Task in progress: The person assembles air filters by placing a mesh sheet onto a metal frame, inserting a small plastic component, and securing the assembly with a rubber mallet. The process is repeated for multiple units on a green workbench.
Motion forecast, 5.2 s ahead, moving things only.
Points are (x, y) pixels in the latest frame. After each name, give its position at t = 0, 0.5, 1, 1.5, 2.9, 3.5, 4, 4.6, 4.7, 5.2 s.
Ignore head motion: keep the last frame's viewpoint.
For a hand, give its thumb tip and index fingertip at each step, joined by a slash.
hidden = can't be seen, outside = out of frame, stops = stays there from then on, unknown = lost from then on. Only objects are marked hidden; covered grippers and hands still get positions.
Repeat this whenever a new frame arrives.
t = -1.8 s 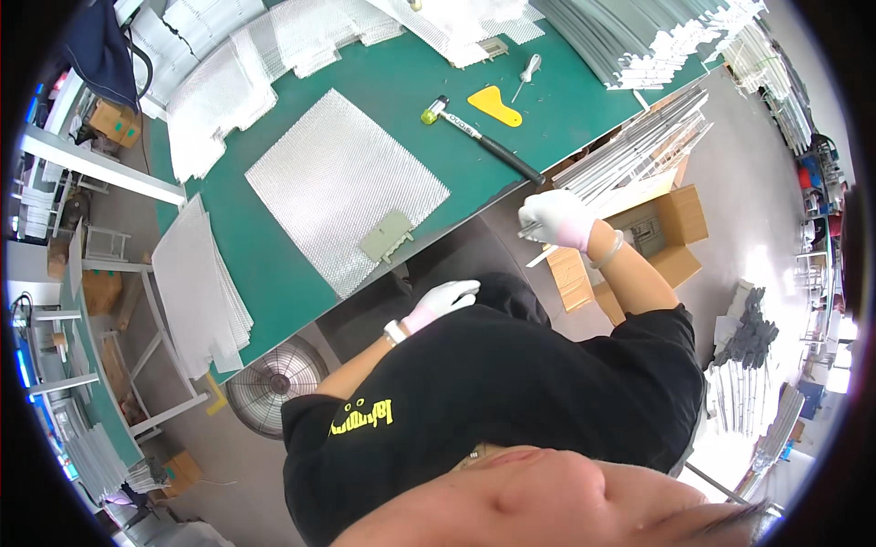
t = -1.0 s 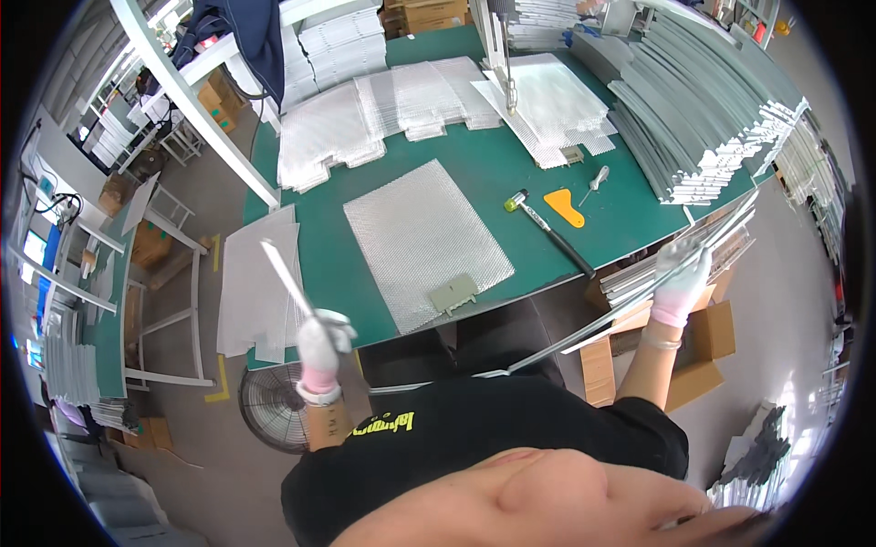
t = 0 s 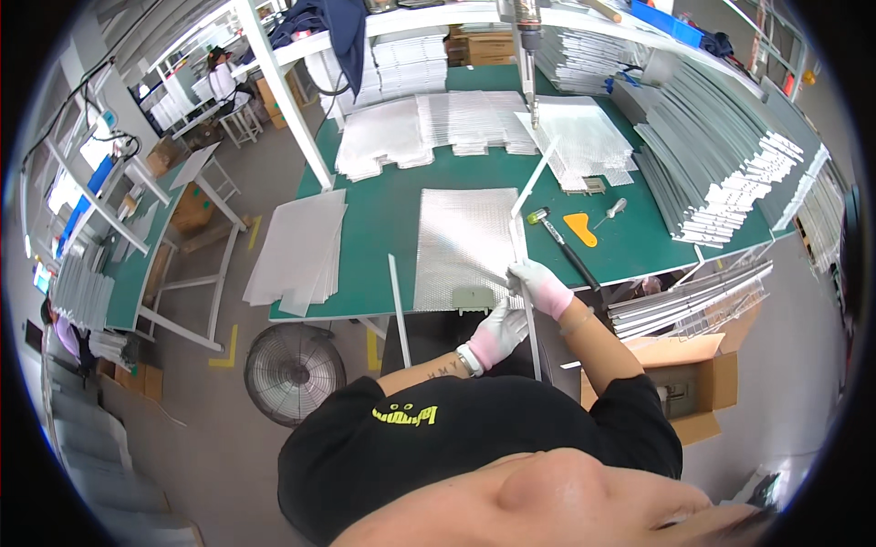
metal mesh sheet with plastic latch: (469, 249) (477, 235) (458, 207) (457, 205) (448, 174) (382, 157) (449, 87) (450, 168) (453, 196) (444, 200)
folding aluminum filter frame: (531, 328) (554, 310) (539, 321) (534, 320) (529, 306) (434, 336) (446, 257) (448, 255) (449, 257) (436, 239)
left hand: (503, 299)/(526, 302) (520, 265)/(534, 259) (503, 236)/(509, 235) (503, 234)/(511, 232) (397, 232)/(384, 209) (317, 261)/(316, 240) (387, 191)/(384, 177) (386, 199)/(385, 186) (397, 219)/(393, 205) (373, 203)/(377, 186)
right hand: (510, 266)/(504, 271) (546, 265)/(556, 228) (530, 275)/(529, 255) (526, 286)/(527, 266) (515, 225)/(512, 222) (480, 234)/(496, 238) (514, 173)/(515, 166) (524, 185)/(525, 185) (519, 203)/(518, 196) (535, 169)/(530, 164)

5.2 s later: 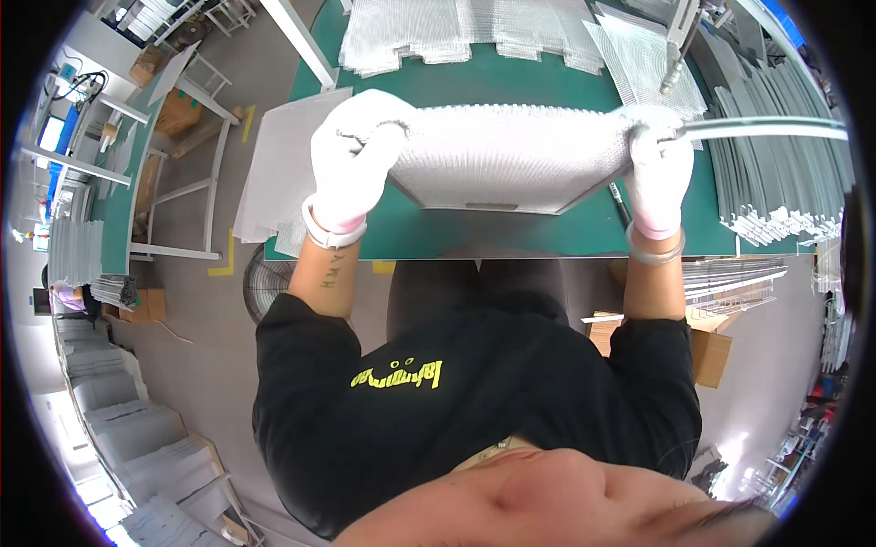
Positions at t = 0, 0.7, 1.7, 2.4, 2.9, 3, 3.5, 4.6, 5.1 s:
metal mesh sheet with plastic latch: (509, 155) (501, 303) (510, 157) (508, 282) (507, 288) (507, 289) (507, 286) (505, 144) (511, 152)
folding aluminum filter frame: (490, 209) (498, 208) (504, 192) (494, 198) (495, 200) (494, 201) (495, 203) (495, 204) (500, 215)
left hand: (399, 145)/(406, 121) (418, 224)/(440, 211) (405, 162)/(407, 140) (435, 291)/(459, 278) (427, 201)/(444, 199) (439, 198)/(448, 199) (450, 205)/(453, 201) (415, 121)/(415, 112) (420, 112)/(418, 90)
right hand: (635, 134)/(630, 123) (612, 357)/(611, 343) (624, 150)/(611, 140) (622, 333)/(625, 308) (610, 338)/(615, 316) (608, 336)/(615, 313) (613, 332)/(628, 308) (630, 121)/(705, 82) (635, 119)/(612, 84)

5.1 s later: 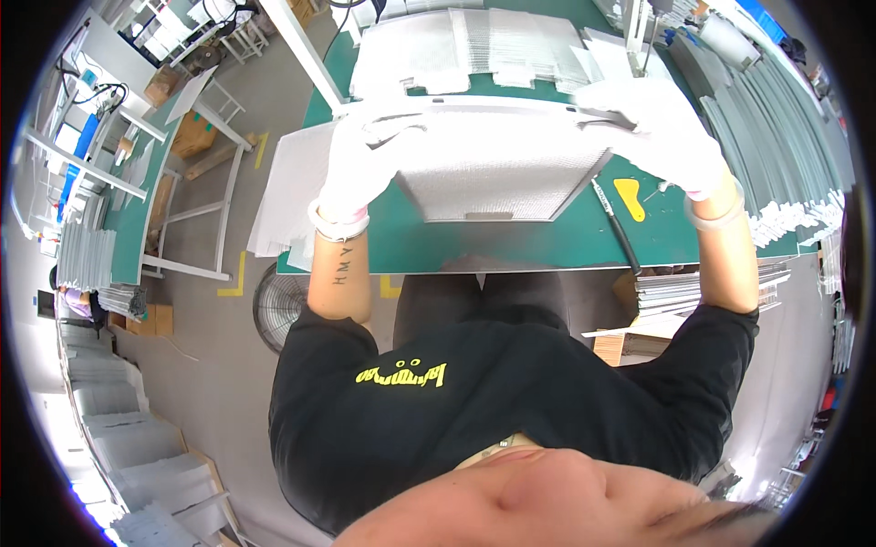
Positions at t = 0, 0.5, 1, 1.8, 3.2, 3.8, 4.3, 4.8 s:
metal mesh sheet with plastic latch: (495, 164) (481, 157) (477, 153) (476, 155) (430, 147) (427, 147) (441, 163) (439, 134)
folding aluminum filter frame: (489, 220) (478, 216) (473, 215) (476, 215) (430, 145) (427, 144) (441, 163) (439, 132)
mallet with yellow-green tip and black handle: (612, 219) (612, 219) (612, 219) (612, 219) (692, 159) (644, 154) (588, 218) (588, 218)
suspended power screwdriver with gray screw feeder: (647, 19) (647, 19) (647, 19) (647, 19) (647, 19) (647, 19) (647, 19) (566, 16)
left hand: (417, 134)/(414, 114) (409, 123)/(364, 89) (396, 110)/(368, 90) (393, 118)/(370, 91) (565, 151)/(550, 97) (567, 151)/(555, 102) (561, 212)/(571, 196) (562, 167)/(556, 147)
right hand: (604, 126)/(580, 97) (541, 121)/(501, 91) (532, 109)/(495, 82) (536, 120)/(491, 87) (687, 213)/(690, 154) (656, 197)/(639, 144) (625, 143)/(647, 109) outside

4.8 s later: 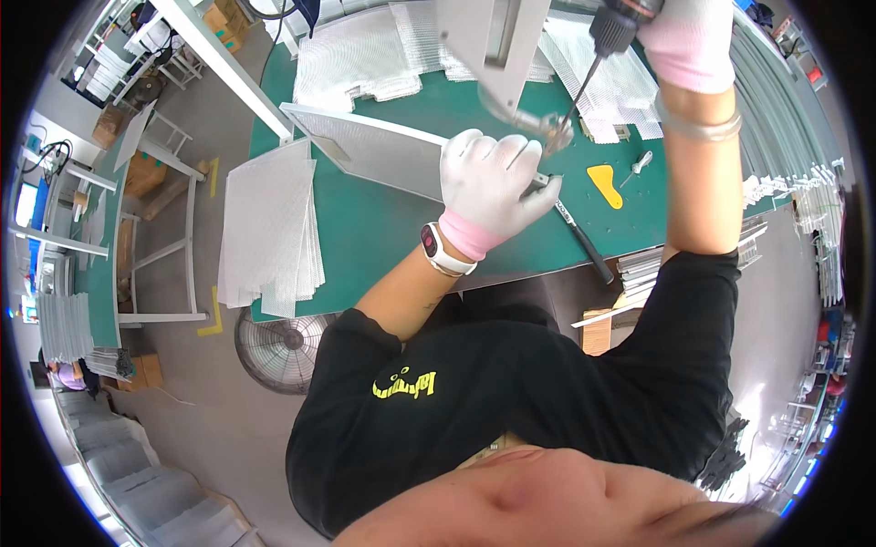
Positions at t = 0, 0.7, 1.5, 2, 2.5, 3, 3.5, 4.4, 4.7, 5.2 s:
metal mesh sheet with plastic latch: (404, 157) (390, 148) (359, 136) (338, 129) (390, 148) (352, 130) (361, 142) (377, 165) (398, 155) (406, 155)
folding aluminum filter frame: (404, 155) (377, 151) (350, 139) (334, 132) (383, 142) (348, 133) (356, 144) (372, 162) (395, 152) (403, 152)
suspended power screwdriver with gray screw feeder: (575, 27) (501, 59) (536, 110) (520, 103) (591, 129) (548, 132) (472, 137) (595, 70) (634, 50) (606, 26)
left hand: (544, 178)/(538, 159) (546, 168)/(549, 154) (557, 176)/(540, 161) (543, 195)/(527, 166) (530, 186)/(528, 165) (535, 191)/(531, 164) (544, 201)/(537, 169) (540, 184)/(532, 159) (545, 186)/(535, 166) (538, 191)/(529, 172)

